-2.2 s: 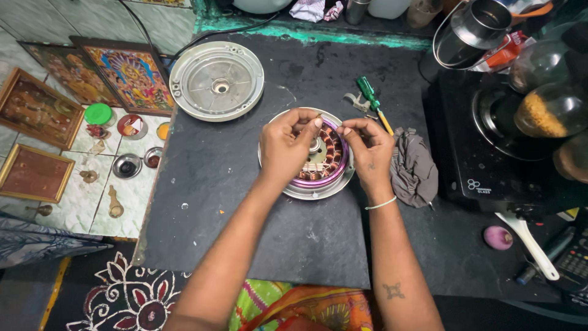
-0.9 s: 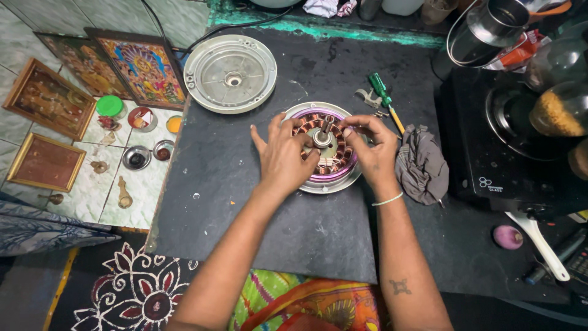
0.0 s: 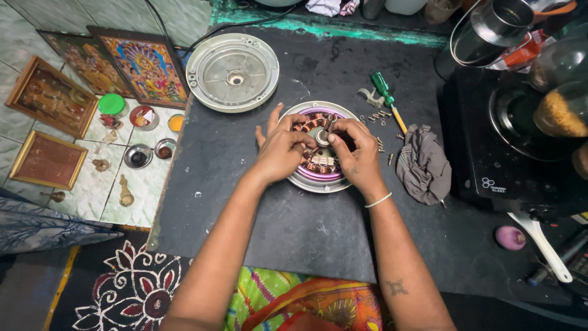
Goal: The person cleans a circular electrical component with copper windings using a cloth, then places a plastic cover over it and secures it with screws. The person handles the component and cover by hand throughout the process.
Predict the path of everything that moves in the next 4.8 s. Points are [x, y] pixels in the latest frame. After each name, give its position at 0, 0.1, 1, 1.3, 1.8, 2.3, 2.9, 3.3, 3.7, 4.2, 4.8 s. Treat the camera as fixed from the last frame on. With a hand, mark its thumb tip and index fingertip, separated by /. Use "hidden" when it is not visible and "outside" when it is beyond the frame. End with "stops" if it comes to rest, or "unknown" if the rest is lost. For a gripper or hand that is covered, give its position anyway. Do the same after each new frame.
grey cloth: [424, 165] [424, 165] [424, 165] [424, 165] [424, 165] [424, 165] [415, 150] [408, 130] [324, 120] [326, 124] [367, 120]
left hand: [300, 151]/[314, 149] [303, 151]/[314, 149] [330, 123]/[336, 111] [331, 122]/[333, 113] [332, 113]/[328, 109] [328, 123]/[334, 112] [333, 110]/[332, 116] [324, 117]/[326, 119] [324, 118]/[326, 118] [328, 120]/[330, 122] [318, 113]/[328, 126]
right hand: [330, 137]/[335, 129] [330, 137]/[335, 129] [330, 137]/[333, 128] [330, 137]/[334, 130] [330, 138]/[334, 131] [330, 138]/[332, 129] [403, 177]/[417, 133] [405, 154]/[410, 128] [318, 136]/[330, 133] [320, 146]/[334, 116] [376, 142]/[379, 116]

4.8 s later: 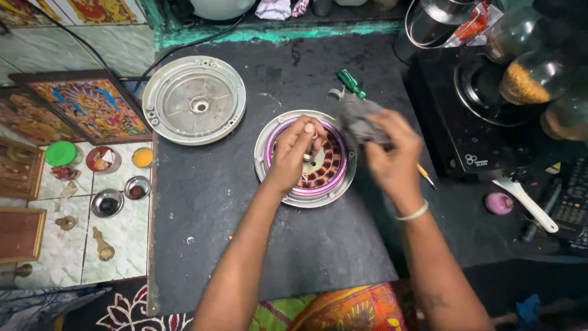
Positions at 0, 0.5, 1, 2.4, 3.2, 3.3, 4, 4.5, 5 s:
grey cloth: [362, 124] [309, 203] [312, 197] [340, 179] [350, 174] [344, 177] [270, 158] [302, 188] [317, 187]
left hand: [310, 127]/[321, 137] [316, 126]/[317, 147] [318, 125]/[313, 149] [325, 127]/[321, 149] [273, 116]/[279, 110] [280, 122]/[278, 110] [283, 131]/[283, 125] [297, 146]/[286, 123] [297, 145]/[285, 122]
right hand: [373, 143]/[371, 117] [338, 221]/[322, 206] [337, 218]/[318, 206] [339, 212]/[326, 185] [363, 185]/[351, 165] [348, 203]/[332, 181] [277, 190]/[263, 158] [311, 221]/[288, 201] [317, 217]/[300, 195]

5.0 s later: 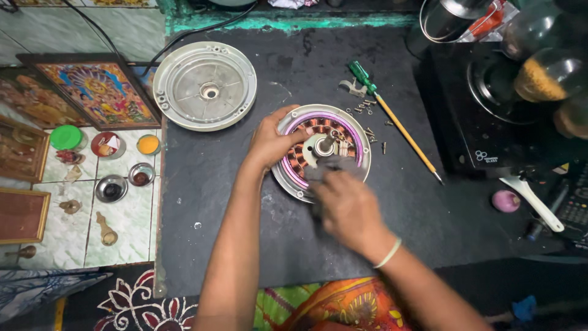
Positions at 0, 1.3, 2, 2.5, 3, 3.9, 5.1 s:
grey cloth: [331, 174] [330, 209] [344, 146] [365, 205] [370, 188] [372, 193] [352, 160]
right hand: [328, 204]/[313, 182] [348, 206]/[335, 194] [356, 164]/[346, 131] [372, 198]/[358, 175] [367, 182]/[352, 141] [370, 181]/[353, 144] [348, 189]/[338, 166]

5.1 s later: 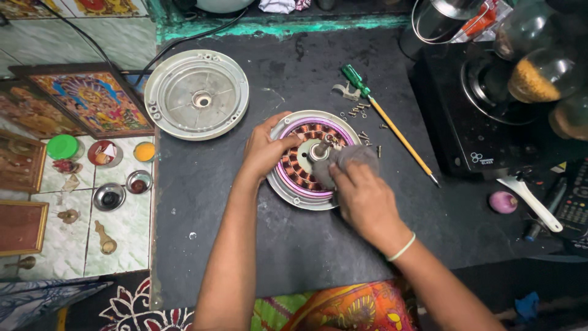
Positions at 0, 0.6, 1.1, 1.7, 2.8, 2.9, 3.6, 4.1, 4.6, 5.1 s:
grey cloth: [347, 164] [274, 174] [353, 131] [317, 125] [279, 130] [281, 142] [280, 194] [348, 172] [275, 180] [277, 173]
left hand: [300, 140]/[292, 116] [297, 134]/[290, 118] [302, 130]/[293, 113] [297, 136]/[288, 113] [264, 112]/[282, 121] [275, 114]/[288, 120] [295, 135]/[300, 120] [299, 132]/[303, 117] [299, 145]/[303, 117] [300, 133]/[303, 117]
right hand: [344, 194]/[333, 170] [288, 203]/[277, 166] [373, 139]/[359, 113] [327, 130]/[320, 108] [275, 152]/[275, 126] [274, 176]/[272, 151] [303, 209]/[277, 177] [359, 188]/[350, 170] [288, 208]/[274, 168] [284, 200]/[276, 174]

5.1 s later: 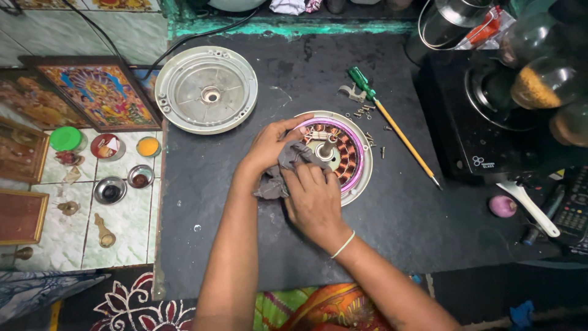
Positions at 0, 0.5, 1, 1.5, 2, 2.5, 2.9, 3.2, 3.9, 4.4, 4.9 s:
round fan motor with copper windings and cream housing: [324, 159] [321, 159] [323, 160] [323, 158] [324, 158] [326, 156] [323, 159] [325, 162] [327, 155] [336, 158] [335, 151]
grey cloth: [285, 168] [363, 170] [311, 116] [353, 187] [426, 161] [402, 172] [342, 107] [325, 107] [340, 203] [414, 145] [415, 144]
left hand: [308, 130]/[311, 115] [306, 130]/[311, 115] [305, 131]/[302, 125] [304, 126]/[307, 114] [306, 127]/[310, 114] [308, 125]/[311, 114] [308, 130]/[310, 117] [309, 129]/[309, 116] [302, 127]/[299, 116] [350, 216]/[353, 181] [342, 191]/[352, 157]
right hand: [291, 195]/[284, 169] [371, 190]/[367, 166] [327, 124]/[318, 108] [364, 192]/[368, 184] [423, 175]/[426, 156] [410, 182]/[402, 162] [344, 137]/[329, 116] [337, 136]/[314, 115] [353, 210]/[340, 189] [423, 132]/[416, 122] [431, 133]/[426, 124]

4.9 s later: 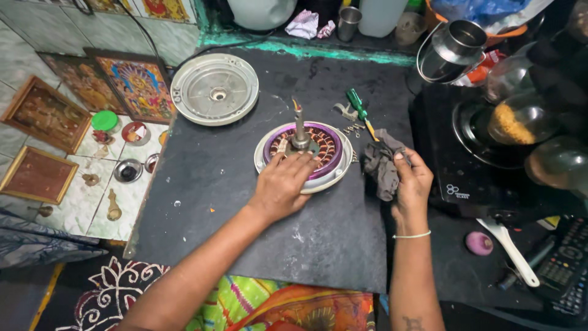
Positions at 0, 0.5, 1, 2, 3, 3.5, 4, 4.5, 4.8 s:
round fan motor with copper windings and cream housing: [303, 154] [291, 130] [281, 128] [278, 132] [279, 132] [285, 129] [281, 132] stops
grey cloth: [382, 164] [379, 160] [369, 157] [289, 76] [323, 115] [245, 130] [275, 73] [272, 76] [319, 116]
left hand: [306, 192]/[316, 161] [280, 127]/[279, 114] [260, 127]/[261, 113] [246, 123]/[261, 115] [243, 124]/[261, 115] [243, 132]/[264, 124] [241, 127]/[261, 116] stops
right hand: [397, 155]/[394, 147] [392, 152]/[390, 144] [379, 149]/[377, 141] [294, 87]/[295, 79] [315, 128]/[328, 115] [235, 159]/[234, 126] [264, 82]/[272, 83] [283, 71]/[286, 83] [320, 127]/[326, 124]

